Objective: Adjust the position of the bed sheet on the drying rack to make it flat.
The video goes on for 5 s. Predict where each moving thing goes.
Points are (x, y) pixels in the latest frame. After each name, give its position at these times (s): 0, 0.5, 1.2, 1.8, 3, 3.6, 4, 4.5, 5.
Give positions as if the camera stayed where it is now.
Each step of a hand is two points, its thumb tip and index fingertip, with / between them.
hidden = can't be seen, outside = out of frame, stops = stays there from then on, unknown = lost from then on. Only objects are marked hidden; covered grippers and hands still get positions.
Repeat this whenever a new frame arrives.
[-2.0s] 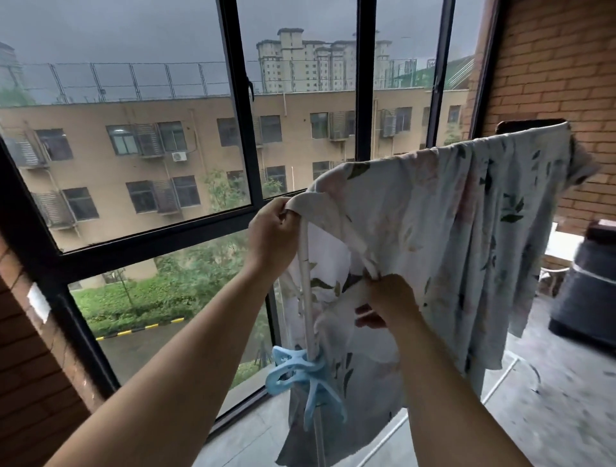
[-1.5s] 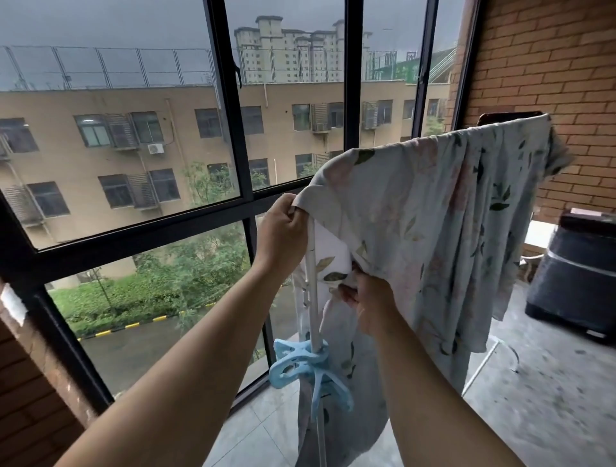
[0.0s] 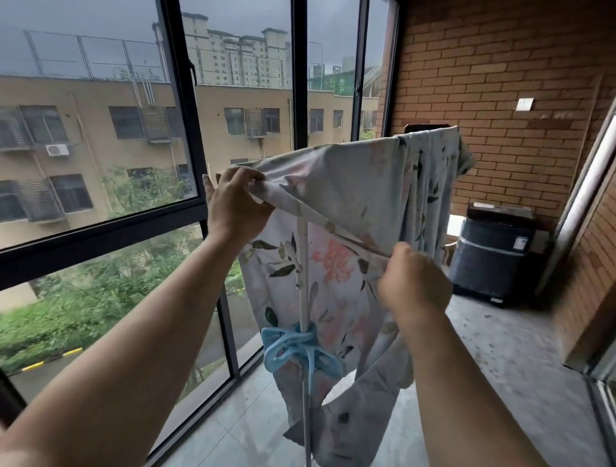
white floral bed sheet: (361, 231) (371, 230) (368, 227) (372, 235) (343, 253) (331, 264) (344, 260) (342, 236) (342, 236)
left hand: (276, 193)/(265, 178) (305, 204)/(299, 190) (260, 168)/(273, 188) (202, 157)/(228, 130) (107, 163)/(124, 178) (48, 163)/(82, 203) (83, 205)/(101, 200) (325, 176)/(331, 153) (468, 163)/(473, 152)
right hand: (399, 265)/(396, 262) (410, 279)/(418, 278) (302, 257)/(313, 269) (281, 224)/(283, 241) (209, 244)/(212, 255) (138, 242)/(145, 261) (200, 236)/(216, 252) (377, 205)/(382, 223) (508, 176)/(515, 186)

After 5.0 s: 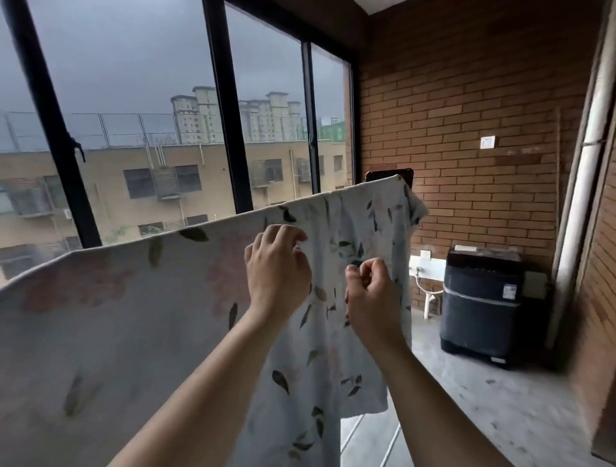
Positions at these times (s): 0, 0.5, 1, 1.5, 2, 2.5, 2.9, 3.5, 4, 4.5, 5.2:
white floral bed sheet: (226, 318) (316, 292) (314, 278) (296, 289) (295, 287) (265, 302) (248, 314) (229, 326) (221, 331) (244, 318) (308, 280)
left hand: (295, 252)/(303, 236) (324, 203)/(325, 194) (329, 187)/(315, 202) (312, 188)/(294, 207) (311, 189)/(298, 210) (249, 197)/(236, 213) (206, 211)/(193, 239) (86, 241)/(63, 258) outside (189, 200)/(183, 197) (334, 181)/(323, 198)
right hand: (352, 265)/(359, 282) (369, 215)/(375, 223) (339, 181)/(337, 187) (347, 183)/(347, 196) (349, 181)/(348, 191) (309, 191)/(306, 205) (283, 191)/(282, 212) (242, 209)/(237, 222) (237, 206)/(237, 223) (244, 201)/(237, 216) (346, 183)/(343, 191)

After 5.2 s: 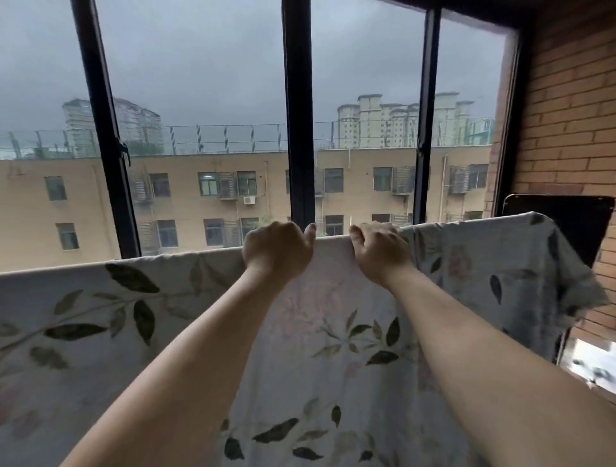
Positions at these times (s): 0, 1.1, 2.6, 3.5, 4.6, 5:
white floral bed sheet: (308, 356) (380, 339) (464, 321) (463, 338) (406, 354) (410, 341)
left hand: (313, 221)/(287, 250) (444, 212)/(435, 229) (575, 213)/(556, 220) (576, 240)/(566, 245) (579, 286)/(581, 283) (579, 299)/(584, 300)
right hand: (355, 225)/(358, 238) (461, 208)/(451, 221) (612, 217)/(607, 234) outside/(613, 269) (588, 315)/(578, 315) (579, 329)/(569, 334)

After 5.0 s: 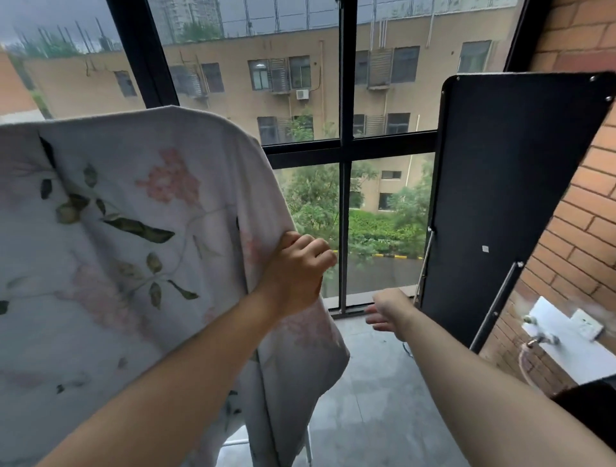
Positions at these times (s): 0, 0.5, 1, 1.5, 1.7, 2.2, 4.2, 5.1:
white floral bed sheet: (135, 279) (106, 289) (99, 312) (99, 312) (99, 312) (99, 312) (170, 367) (149, 359)
left hand: (315, 264)/(329, 265) (331, 291)/(340, 287) outside outside outside outside (108, 437)/(115, 423) (105, 431)/(115, 421)
right hand: (377, 299)/(369, 302) (361, 327)/(355, 333) (313, 447)/(318, 456) outside outside (154, 450)/(140, 460) (181, 423)/(189, 410) (161, 425)/(177, 414)

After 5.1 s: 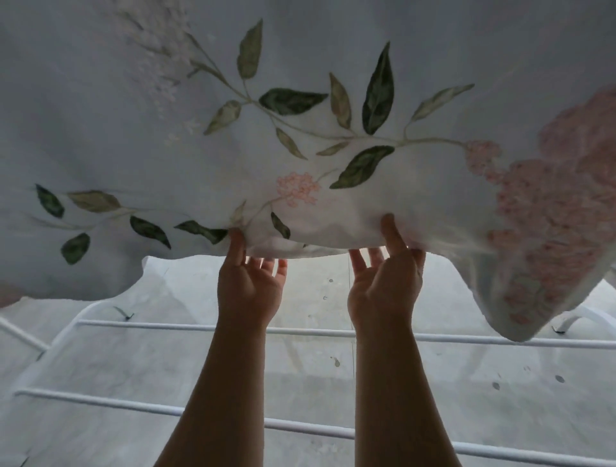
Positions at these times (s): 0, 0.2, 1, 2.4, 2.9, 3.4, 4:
white floral bed sheet: (308, 130) (297, 134) (217, 114) (95, 126) (58, 132) (23, 138) (21, 163)
left hand: (240, 230)/(257, 222) (248, 245)/(254, 242) (141, 253)/(162, 245) (40, 265)/(66, 247) unknown
right hand: (378, 220)/(406, 210) (394, 223)/(397, 221) (269, 245)/(293, 221) (105, 262)/(153, 246) unknown

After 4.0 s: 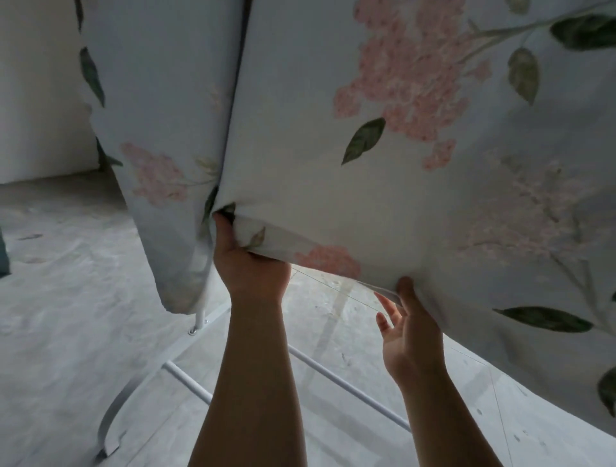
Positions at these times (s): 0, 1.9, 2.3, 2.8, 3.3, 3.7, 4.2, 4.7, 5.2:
white floral bed sheet: (375, 164) (421, 177) (457, 186) outside outside outside outside outside outside
left hand: (233, 206)/(248, 186) (286, 229)/(291, 237) (279, 237)/(287, 237) outside outside outside outside outside outside
right hand: (399, 280)/(409, 271) (424, 297)/(426, 295) (436, 313)/(424, 312) outside unknown

